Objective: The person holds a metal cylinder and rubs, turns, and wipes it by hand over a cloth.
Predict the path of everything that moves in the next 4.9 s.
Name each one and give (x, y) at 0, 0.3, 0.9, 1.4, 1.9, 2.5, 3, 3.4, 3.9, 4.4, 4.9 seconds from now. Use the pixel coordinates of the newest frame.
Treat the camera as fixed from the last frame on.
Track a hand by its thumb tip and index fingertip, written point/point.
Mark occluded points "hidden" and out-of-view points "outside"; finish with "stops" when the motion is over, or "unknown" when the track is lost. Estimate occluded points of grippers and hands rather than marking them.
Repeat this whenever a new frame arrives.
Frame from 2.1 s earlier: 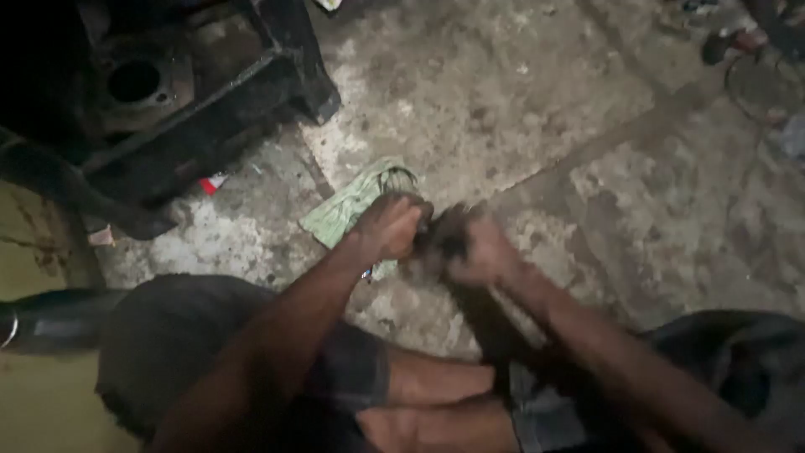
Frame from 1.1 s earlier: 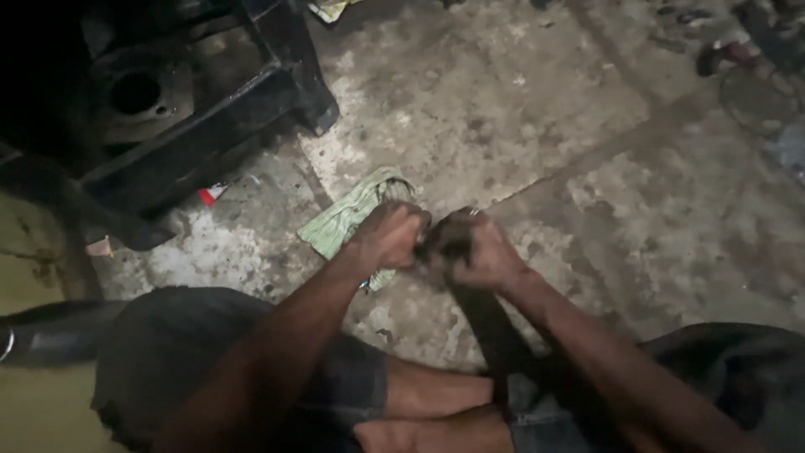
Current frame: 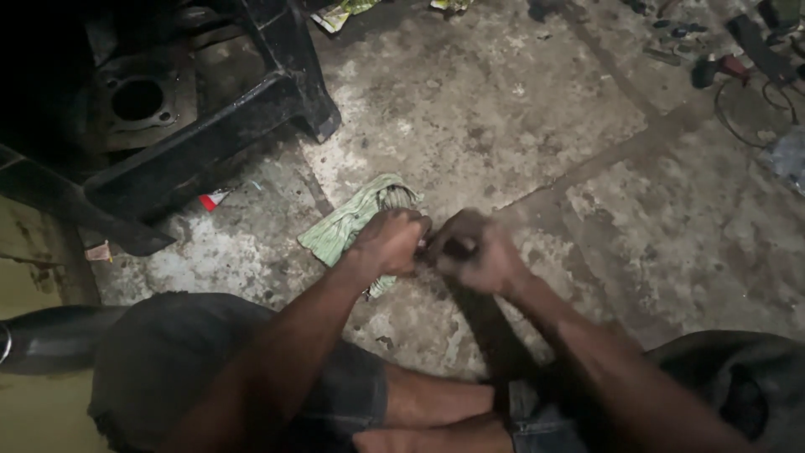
left hand: (413, 260)/(419, 234) (409, 248)/(422, 236) (416, 245)/(424, 233) (428, 261)/(428, 237) (420, 254)/(418, 235) (413, 251)/(419, 235) (414, 250)/(420, 236) (411, 254)/(417, 237) (410, 244)/(421, 233) (416, 255)/(417, 234) (409, 255)/(417, 237)
right hand: (439, 263)/(437, 250) (439, 287)/(432, 266) (434, 280)/(430, 263) (436, 253)/(433, 238) (427, 269)/(427, 246) (437, 247)/(435, 233) (432, 256)/(429, 244) (436, 250)/(435, 237) (428, 269)/(424, 255) (428, 260)/(427, 246) (432, 252)/(431, 239)

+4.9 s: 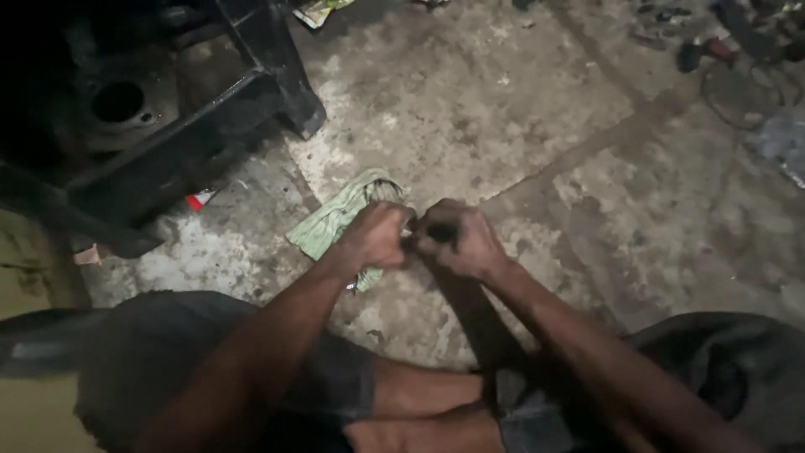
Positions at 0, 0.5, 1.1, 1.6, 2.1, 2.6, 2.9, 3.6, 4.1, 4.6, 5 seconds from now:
metal cylinder with copper tip (motor armature): (406, 233) (405, 231) (413, 237) (412, 221) (421, 229) (423, 239) (423, 235) (416, 238) (429, 243) (418, 238) (414, 239)
folded strip of sandpaper: (426, 234) (442, 218) (466, 208) (462, 216) (441, 219) (439, 223) (437, 225) (435, 225) (447, 224) (434, 224) (428, 228)
left hand: (399, 247)/(408, 229) (414, 244)/(409, 231) (417, 249)/(408, 230) (406, 226)/(393, 214) (409, 241)/(404, 237) (408, 248)/(407, 233) (412, 242)/(407, 234) (410, 245)/(401, 239) (422, 251)/(413, 241) (417, 246)/(407, 237) (405, 258)/(388, 252)
right hand: (421, 244)/(420, 230) (449, 218)/(442, 212) (479, 180)/(467, 186) (460, 184)/(455, 203) (438, 198)/(447, 211) (434, 199)/(448, 209) (435, 197)/(447, 207) (429, 200)/(442, 205) (436, 201)/(451, 203) (428, 202)/(442, 203) (423, 207)/(433, 204)

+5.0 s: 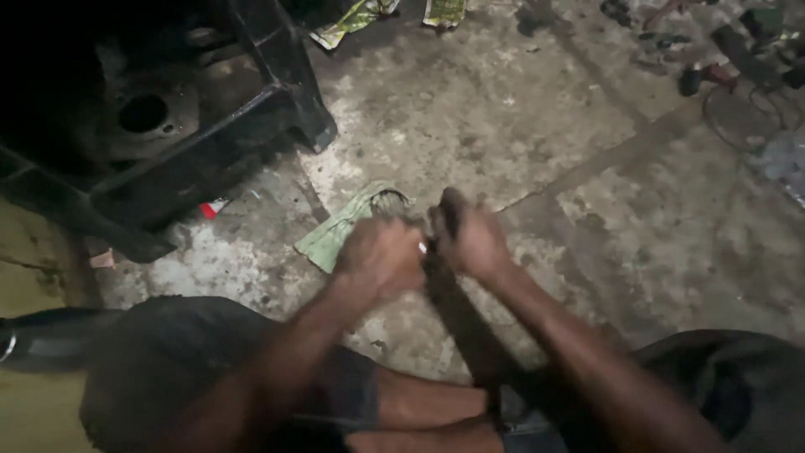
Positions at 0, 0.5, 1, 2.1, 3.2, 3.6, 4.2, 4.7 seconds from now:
metal cylinder with copper tip (motor armature): (421, 248) (419, 249) (421, 243) (423, 236) (418, 228) (411, 227) (406, 241) (423, 250)
left hand: (413, 267)/(396, 260) (412, 265)/(396, 261) (410, 268)/(398, 248) (427, 243)/(409, 227) (413, 239)/(406, 229) (410, 240)/(394, 222) (405, 258)/(394, 232) (415, 269)/(404, 255)
right hand: (431, 216)/(442, 214) (432, 216)/(442, 216) (437, 212)/(448, 210) (441, 206)/(455, 212) (430, 221)/(443, 220) (445, 202)/(452, 208) (429, 211)/(441, 222) (434, 212)/(447, 216)

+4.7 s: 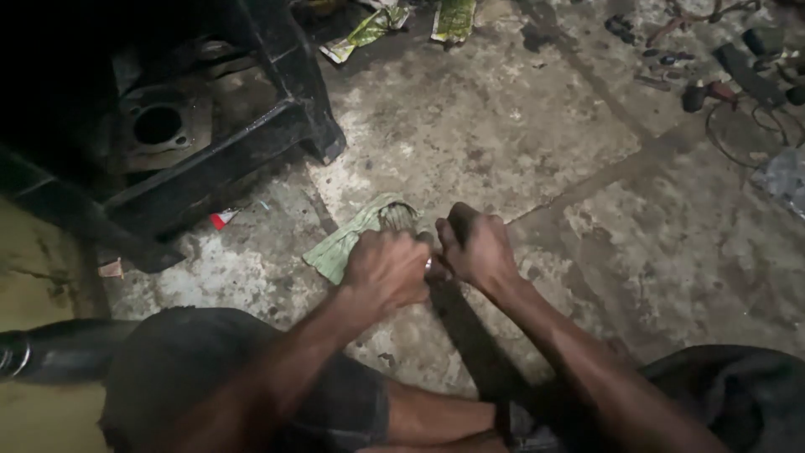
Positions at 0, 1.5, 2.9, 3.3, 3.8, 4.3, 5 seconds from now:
left hand: (418, 283)/(408, 269) (413, 266)/(405, 259) (442, 263)/(413, 233) (423, 264)/(410, 240) (412, 261)/(407, 238) (414, 266)/(409, 247) (419, 263)/(405, 256)

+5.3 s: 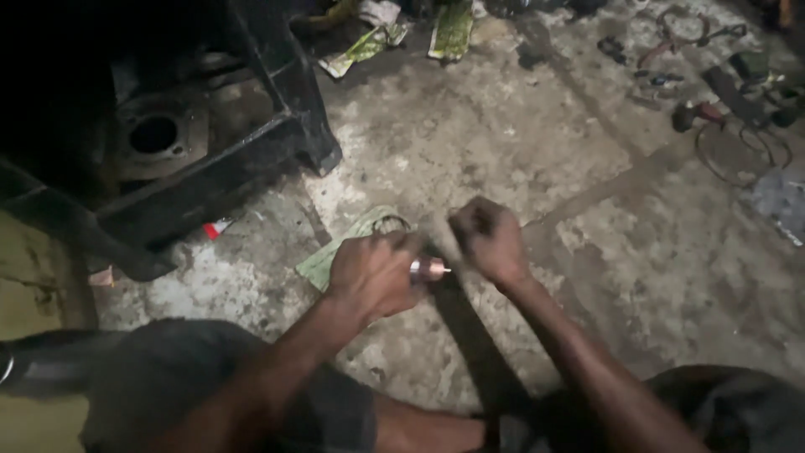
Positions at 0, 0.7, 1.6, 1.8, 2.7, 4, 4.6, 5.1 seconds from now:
metal cylinder with copper tip (motor armature): (419, 268) (402, 252) (424, 272) (415, 257) (411, 261) (409, 253) (416, 254) (415, 265)
folded strip of sandpaper: (447, 239) (466, 237) (440, 258) (431, 259) (425, 268) (459, 243) (443, 253) (441, 258)
left hand: (420, 284)/(414, 245) (393, 267)/(390, 253) (403, 272)/(402, 257) (400, 272)/(395, 269) (414, 270)/(396, 261) (419, 260)/(395, 229) (398, 273)/(403, 233) (412, 292)/(408, 238)
right hand: (454, 213)/(458, 229) (463, 204)/(454, 225) (434, 237)/(444, 239) (428, 241)/(438, 241) (429, 251)/(441, 249) (461, 214)/(460, 231) (441, 224)/(449, 241) (439, 232)/(446, 249)

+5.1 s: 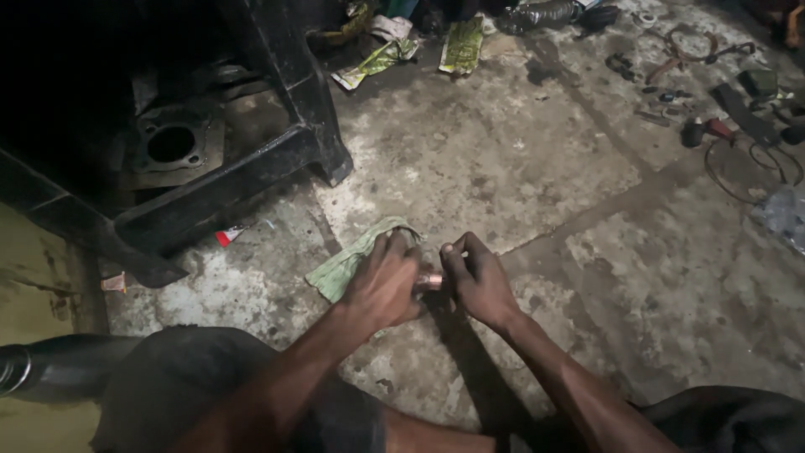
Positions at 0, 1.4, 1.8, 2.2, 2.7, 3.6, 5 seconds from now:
metal cylinder with copper tip (motor armature): (421, 279) (420, 287) (429, 301) (416, 275) (420, 272) (415, 277) (414, 271)
folded strip of sandpaper: (448, 273) (435, 280) (476, 258) (464, 259) (439, 273) (433, 281) (441, 278)
left hand: (419, 306)/(415, 253) (412, 301)/(405, 282) (418, 311)/(418, 300) (406, 291)/(428, 262) (419, 282)/(419, 263) (415, 302)/(417, 273) (419, 295)/(411, 263)
right hand: (446, 247)/(453, 265) (431, 257)/(448, 257) (468, 234)/(478, 242) (472, 239)/(467, 241) (438, 276)/(435, 265) (421, 313)/(419, 290) (436, 308)/(434, 294)

